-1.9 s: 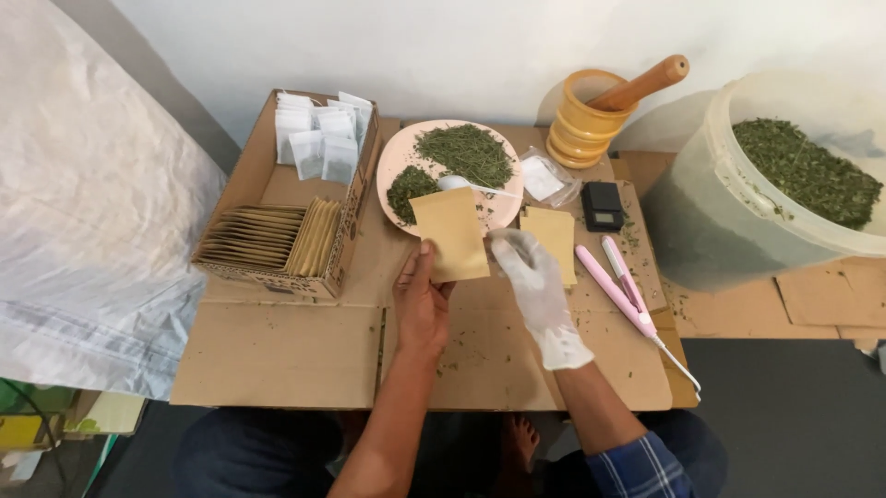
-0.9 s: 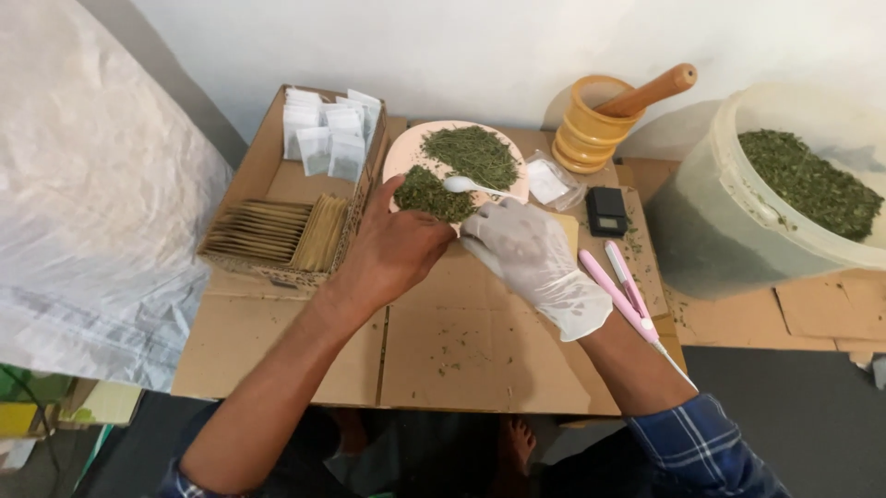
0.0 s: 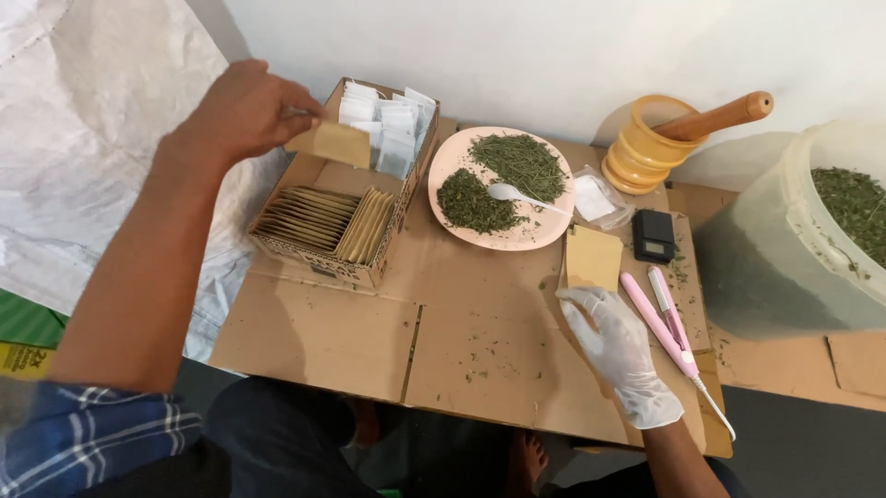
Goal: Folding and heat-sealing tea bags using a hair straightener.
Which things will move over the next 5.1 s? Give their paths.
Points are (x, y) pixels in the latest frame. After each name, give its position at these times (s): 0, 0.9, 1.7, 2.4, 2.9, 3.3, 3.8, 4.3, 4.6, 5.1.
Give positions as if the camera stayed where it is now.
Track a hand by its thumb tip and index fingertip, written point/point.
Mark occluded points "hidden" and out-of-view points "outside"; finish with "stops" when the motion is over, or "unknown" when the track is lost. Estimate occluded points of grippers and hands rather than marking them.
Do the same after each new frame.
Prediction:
left hand: (312, 120)/(321, 116) (322, 185)/(331, 181) (342, 164)/(358, 161) (366, 156)/(355, 194) (457, 263)/(463, 279) (512, 272)/(511, 267) (523, 254)/(509, 269) (525, 262)/(510, 274) (517, 238)/(515, 276) (513, 259)/(510, 276)
right hand: (566, 308)/(560, 295) (545, 326)/(540, 319) (514, 316)/(511, 314) (515, 316)/(512, 314) (525, 313)/(523, 307) (530, 311)/(529, 310) (511, 326)/(517, 323) (504, 324)/(509, 323) (509, 303)/(517, 313) (515, 296)/(522, 306)

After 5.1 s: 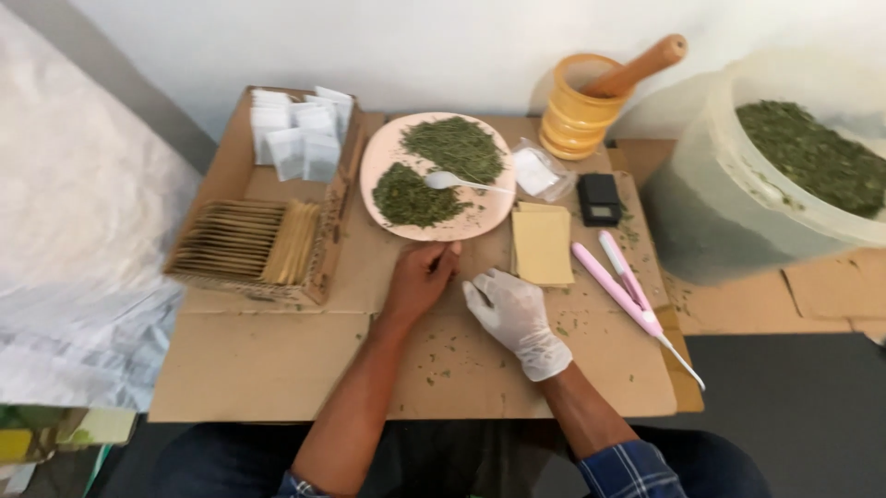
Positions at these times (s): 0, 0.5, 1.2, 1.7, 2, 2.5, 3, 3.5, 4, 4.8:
white tea bag with string: (287, 154) (287, 154) (290, 145) (285, 140) (279, 131) (271, 113) (344, 139) (476, 234) (497, 270) (489, 299)
left hand: (453, 249)/(454, 267) (338, 175)/(352, 188) (286, 158)/(262, 132) (269, 157)/(259, 126) (257, 140)/(262, 122) (251, 101)/(254, 100) (327, 138)/(321, 132) (481, 243)/(481, 241) (475, 259)/(447, 225) (460, 279)/(474, 284)
right hand: (465, 286)/(475, 294) (462, 287)/(477, 294) (466, 281)/(485, 299) (465, 279)/(483, 299) (465, 279)/(485, 298) (459, 281)/(474, 293) (484, 259)/(479, 265) (467, 256)/(482, 218) (513, 243)/(500, 244) (499, 279)/(492, 273)

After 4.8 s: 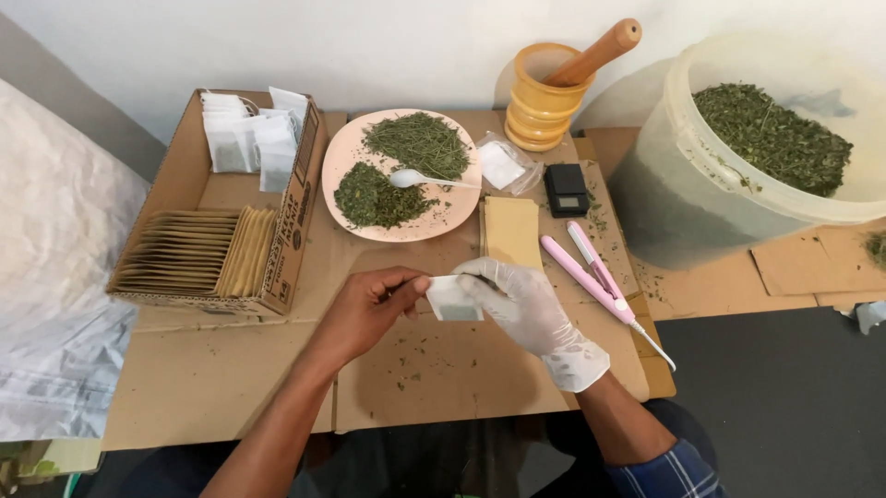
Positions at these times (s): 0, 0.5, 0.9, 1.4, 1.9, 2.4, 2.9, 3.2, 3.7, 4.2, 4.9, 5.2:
white tea bag with string: (453, 297) (441, 300) (387, 266) (382, 264) (393, 276) (426, 293) (439, 297) (443, 299) (442, 299) (436, 304) stops
pink hair straightener: (591, 274) (591, 274) (591, 274) (585, 262) (546, 276) (474, 299) (465, 302) (467, 304) (467, 305) (459, 310) stops
left hand: (421, 279)/(437, 282) (407, 278)/(420, 281) (351, 259)/(346, 250) (331, 258)/(335, 245) (357, 259)/(364, 257) (394, 276)/(403, 279) (410, 286)/(416, 293) (416, 286)/(423, 294) (415, 285)/(421, 291) (396, 277)/(404, 278) (414, 295)/(422, 297) (409, 294)/(423, 285)
right hand: (462, 276)/(455, 271) (454, 288)/(444, 278) (592, 259)/(623, 236) (571, 283)/(601, 257) (530, 297)/(546, 256) (473, 325)/(473, 280) (465, 323)/(463, 286) (466, 321)/(463, 291) (464, 321)/(461, 293) (457, 325)/(454, 297) stops

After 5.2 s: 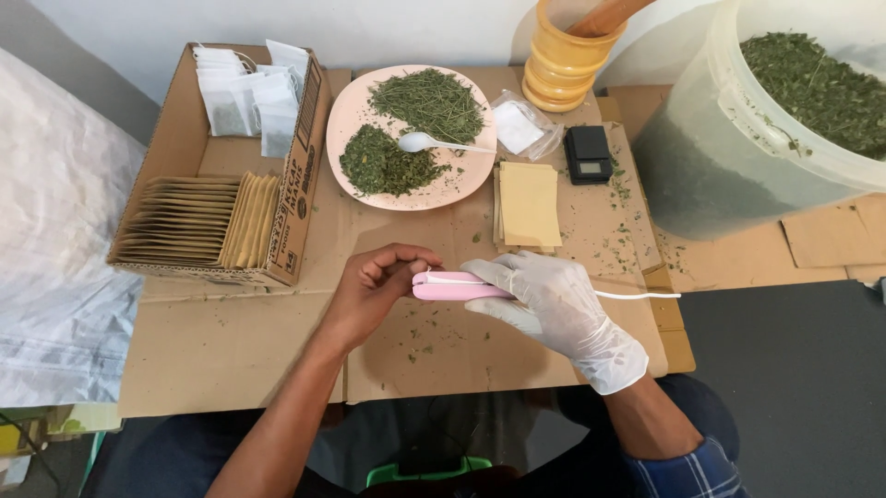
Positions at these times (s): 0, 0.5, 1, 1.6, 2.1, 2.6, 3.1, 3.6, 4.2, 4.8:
left hand: (420, 264)/(435, 255) (419, 277)/(437, 262) (435, 310)/(441, 263) (443, 303)/(445, 262) (444, 305)/(445, 264) (445, 309)/(445, 272) (433, 304)/(445, 273) (426, 298)/(438, 266) stops

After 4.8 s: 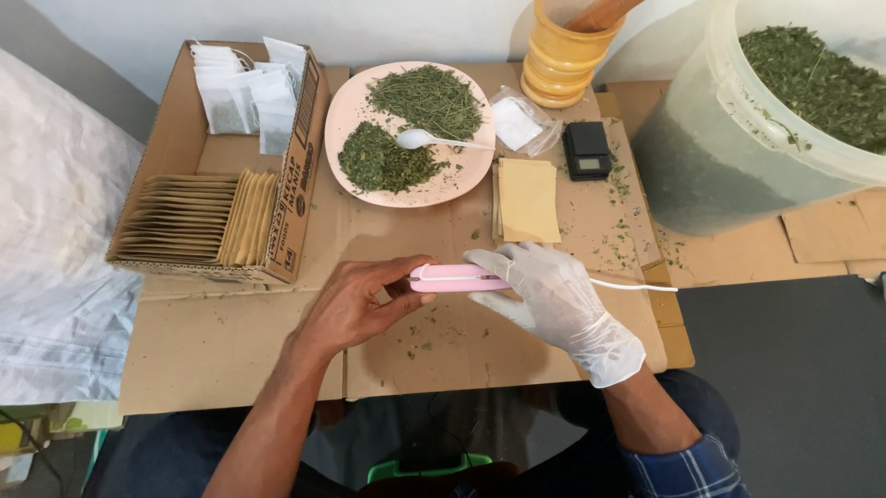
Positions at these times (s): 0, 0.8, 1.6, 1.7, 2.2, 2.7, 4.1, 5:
white tea bag with string: (446, 278) (444, 281) (443, 279) (442, 279) (443, 277) (441, 241) (415, 235) (416, 235)
pink hair straightener: (468, 278) (467, 280) (466, 277) (466, 277) (466, 275) (468, 244) (437, 228) (438, 228)
left hand: (426, 299)/(435, 263) (423, 297)/(434, 260) (422, 293)/(432, 260) (422, 293)/(433, 260) (421, 290)/(431, 258) (425, 254)/(437, 216) (400, 221)/(410, 212) (398, 221)/(407, 215)
right hand: (478, 293)/(471, 260) (476, 294)/(467, 262) (471, 287)/(462, 258) (472, 288)/(463, 258) (471, 286)/(463, 260) (468, 259)/(466, 231) (430, 232)/(427, 224) (432, 235)/(430, 226)

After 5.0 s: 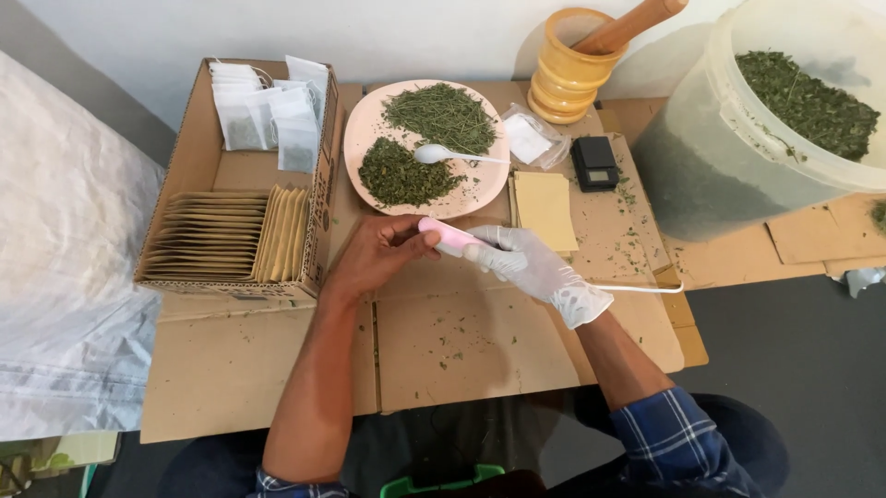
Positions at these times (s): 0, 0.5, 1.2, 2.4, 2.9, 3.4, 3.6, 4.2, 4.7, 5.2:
left hand: (435, 236)/(440, 230) (434, 236)/(441, 226) (435, 240)/(443, 214) (440, 243)/(448, 215) stops
right hand: (464, 249)/(458, 240) (454, 254)/(456, 232) (468, 254)/(470, 223) stops

